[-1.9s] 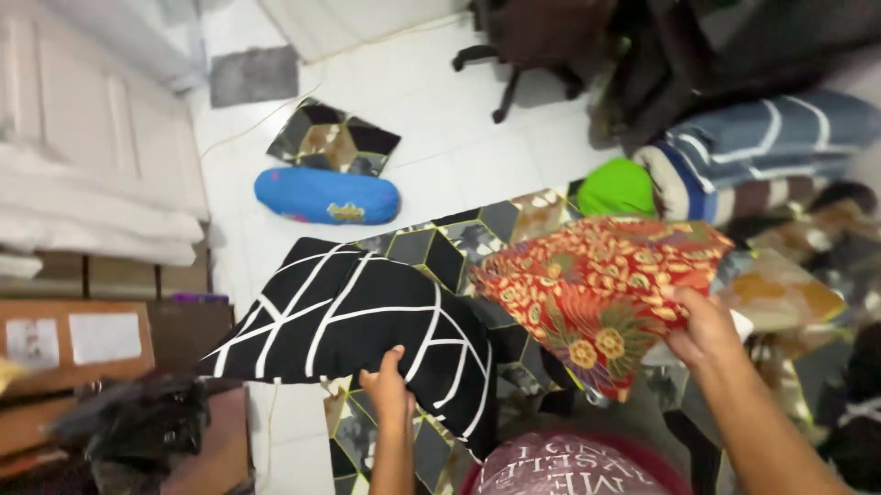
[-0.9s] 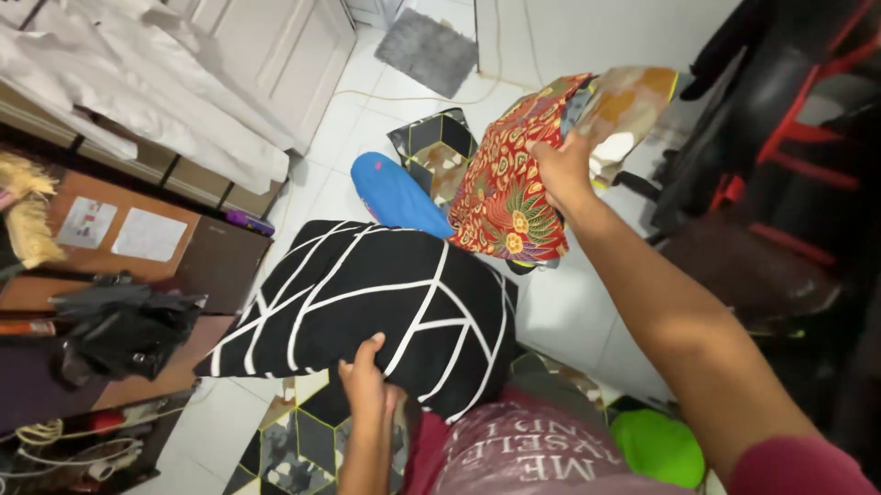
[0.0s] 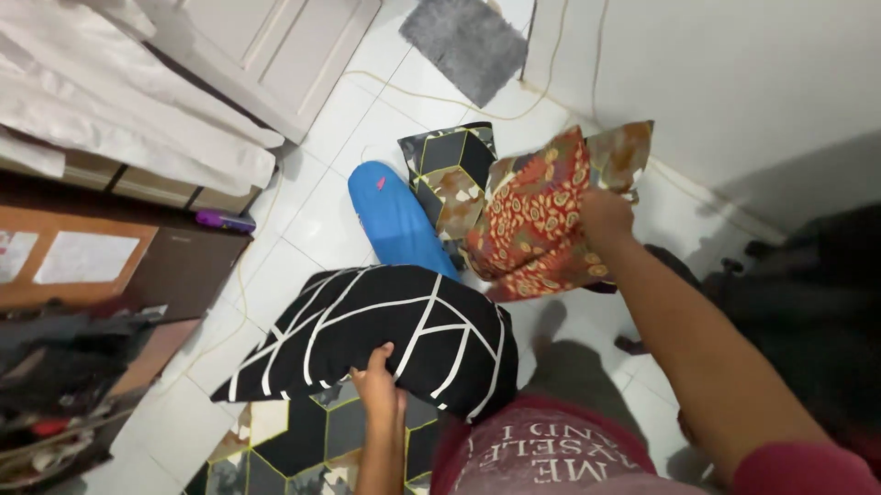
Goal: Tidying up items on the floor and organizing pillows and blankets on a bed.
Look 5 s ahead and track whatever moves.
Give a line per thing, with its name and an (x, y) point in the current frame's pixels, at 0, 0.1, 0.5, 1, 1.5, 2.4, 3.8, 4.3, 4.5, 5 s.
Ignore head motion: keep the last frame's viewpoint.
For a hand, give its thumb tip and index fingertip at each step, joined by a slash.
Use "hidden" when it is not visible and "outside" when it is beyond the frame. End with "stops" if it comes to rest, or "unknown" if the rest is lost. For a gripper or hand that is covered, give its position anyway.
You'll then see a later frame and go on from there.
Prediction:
black pillow with white lines: (379, 334) (385, 320) (412, 286) (376, 265) (405, 191) (390, 149) (465, 128) (419, 205) (420, 223) (480, 273)
red floral batik cloth: (534, 223) (541, 222) (529, 206) (513, 154) (529, 129) (465, 170) hidden hidden (439, 322) (420, 220)
geometric camouflage pillow: (606, 165) (590, 166) (527, 185) (461, 174) (445, 136) stops
left hand: (389, 345)/(374, 331) (394, 336)/(380, 325) (422, 313)/(410, 307) (396, 273)/(383, 274) (371, 217)/(359, 217) (429, 210)/(447, 209) unknown
right hand: (587, 202)/(586, 206) (580, 204)/(579, 208) (538, 190)/(536, 191) (539, 173)/(542, 165) (576, 143)/(572, 143) (520, 158)/(516, 149) (456, 137)/(460, 121) (413, 243)/(406, 237) (441, 234)/(442, 230) (477, 193)/(478, 217)

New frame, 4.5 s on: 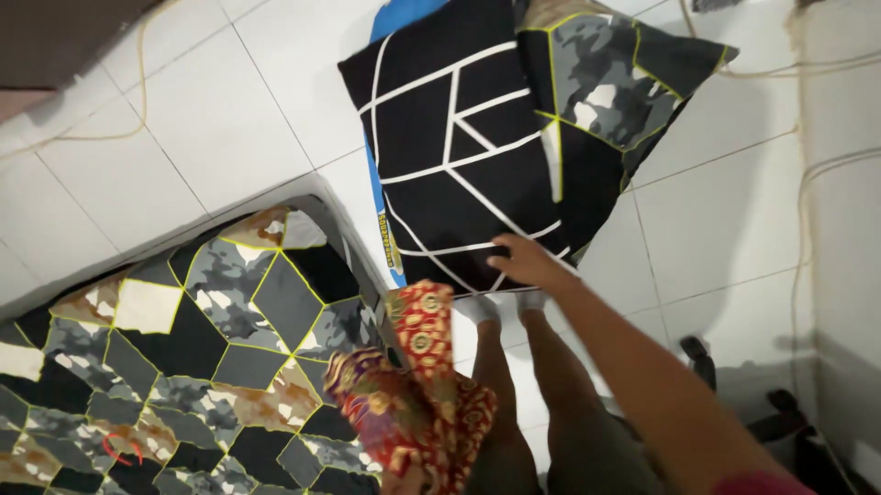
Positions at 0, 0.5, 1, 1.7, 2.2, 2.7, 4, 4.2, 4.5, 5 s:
black pillow with white lines: (461, 151) (496, 265) (496, 265) (496, 265) (496, 265) (496, 265) hidden hidden hidden hidden
red floral batik cloth: (413, 399) (486, 348) (451, 135) (464, 138) (466, 166) (431, 195) stops
left hand: (431, 490)/(438, 461) (436, 475)/(443, 424) (354, 204)/(372, 195) (378, 214)/(372, 214) (400, 289)/(395, 291) (429, 425)/(403, 407) outside outside outside outside
right hand: (490, 263)/(493, 241) (603, 289)/(568, 305) (578, 186)/(584, 168) (587, 155)/(591, 145) (579, 227)/(581, 225) (516, 347)/(495, 324) outside outside outside (153, 481)/(157, 475)

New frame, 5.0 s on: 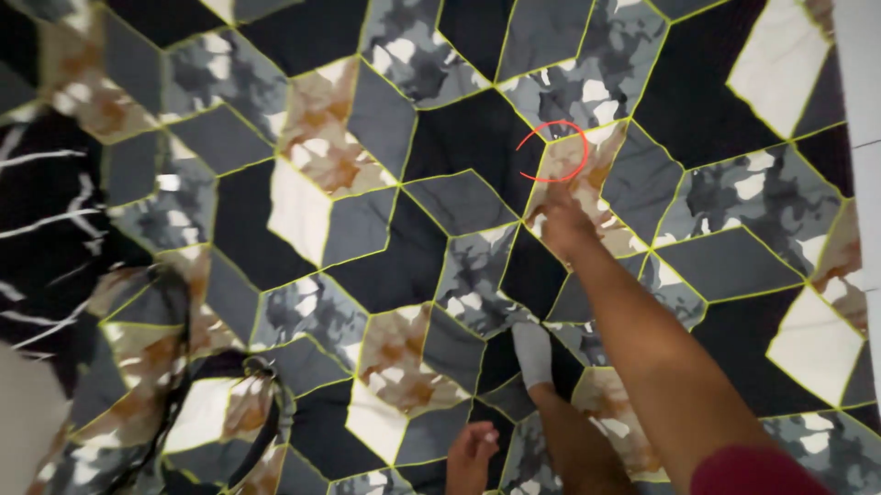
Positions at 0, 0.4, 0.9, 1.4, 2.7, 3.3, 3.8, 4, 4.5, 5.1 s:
red headband: (553, 151) (544, 176) outside outside outside outside hidden outside outside hidden
left hand: (490, 434)/(488, 425) (496, 419)/(495, 411) outside outside unknown
right hand: (549, 230)/(539, 218) (542, 216)/(537, 211) outside outside unknown

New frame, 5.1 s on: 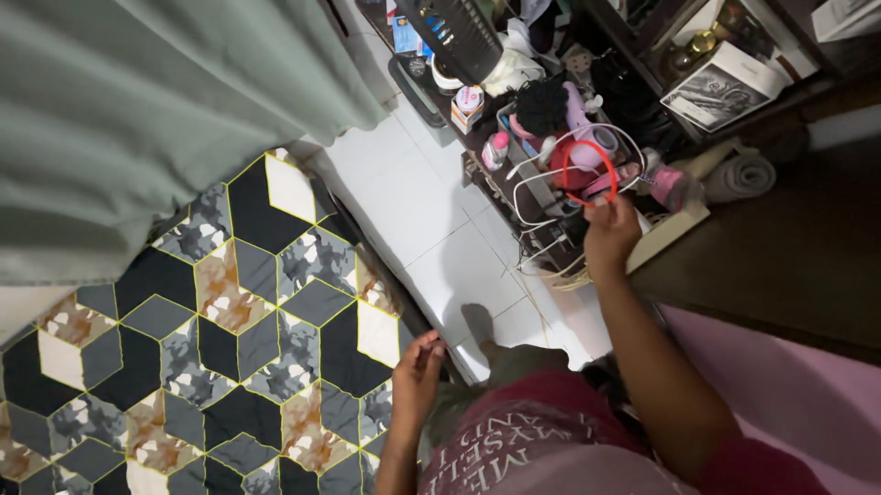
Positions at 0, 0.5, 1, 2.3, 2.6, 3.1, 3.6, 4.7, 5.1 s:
red headband: (589, 172) (583, 150) (556, 167) hidden hidden hidden hidden hidden hidden
left hand: (440, 350)/(439, 336) (434, 357)/(431, 342) (446, 353)/(446, 338) outside outside outside outside unknown
right hand: (601, 203)/(601, 200) (587, 184)/(585, 183) (567, 189)/(568, 191) outside outside outside outside outside outside

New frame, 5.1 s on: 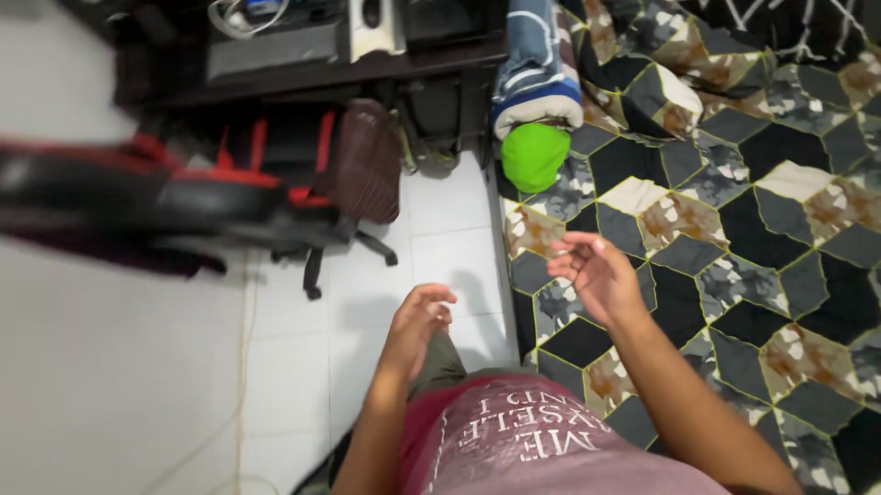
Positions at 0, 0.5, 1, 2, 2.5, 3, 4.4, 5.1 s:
green frog plush: (534, 155) (534, 155) (534, 155) (529, 374) (464, 330) hidden (430, 343) (430, 343)
geometric camouflage bolster: (647, 89) (647, 89) (647, 89) (647, 89) (647, 89) (647, 89) (579, 300) (469, 468)
left hand: (437, 308)/(445, 296) (445, 166)/(452, 168) (502, 166)/(489, 158) (520, 271)/(519, 272) (539, 224)/(535, 227) (594, 90)/(588, 94) (540, 228)/(536, 232) (519, 309)/(518, 315)
right hand: (600, 243)/(568, 237) (551, 187)/(534, 187) (531, 189)/(524, 189) (523, 374)/(527, 388) (483, 330)/(479, 334) (590, 159)/(593, 163) (536, 310)/(539, 332) (503, 368)/(506, 384)

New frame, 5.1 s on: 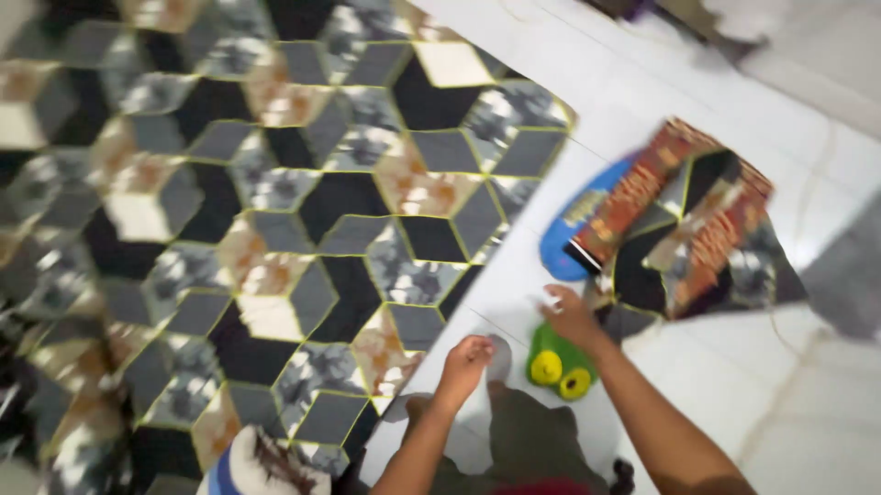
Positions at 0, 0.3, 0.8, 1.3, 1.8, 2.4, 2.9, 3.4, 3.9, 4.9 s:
geometric camouflage bolster: (90, 439) (90, 439) (90, 439) (90, 439) (90, 439) (90, 439) (88, 428) (20, 453) (352, 437) (676, 257)
black pillow with white lines: hidden outside outside outside outside outside outside outside (228, 439) (760, 218)
small white square packet: hidden hidden hidden hidden outside (21, 279) outside outside (333, 372) (794, 320)
left hand: (483, 348)/(488, 341) (319, 397)/(323, 385) outside/(171, 492) outside/(51, 493) (34, 425)/(3, 434) (20, 403)/(58, 399) (81, 393)/(103, 400) outside (248, 435)/(268, 459) (603, 308)/(593, 310)
right hand: (539, 306)/(546, 289) (369, 352)/(367, 330) (167, 476)/(164, 456) (55, 451)/(61, 441) (55, 326)/(51, 318) (73, 276)/(55, 271) (24, 307)/(27, 307) outside (376, 372)/(372, 358) (775, 326)/(770, 328)

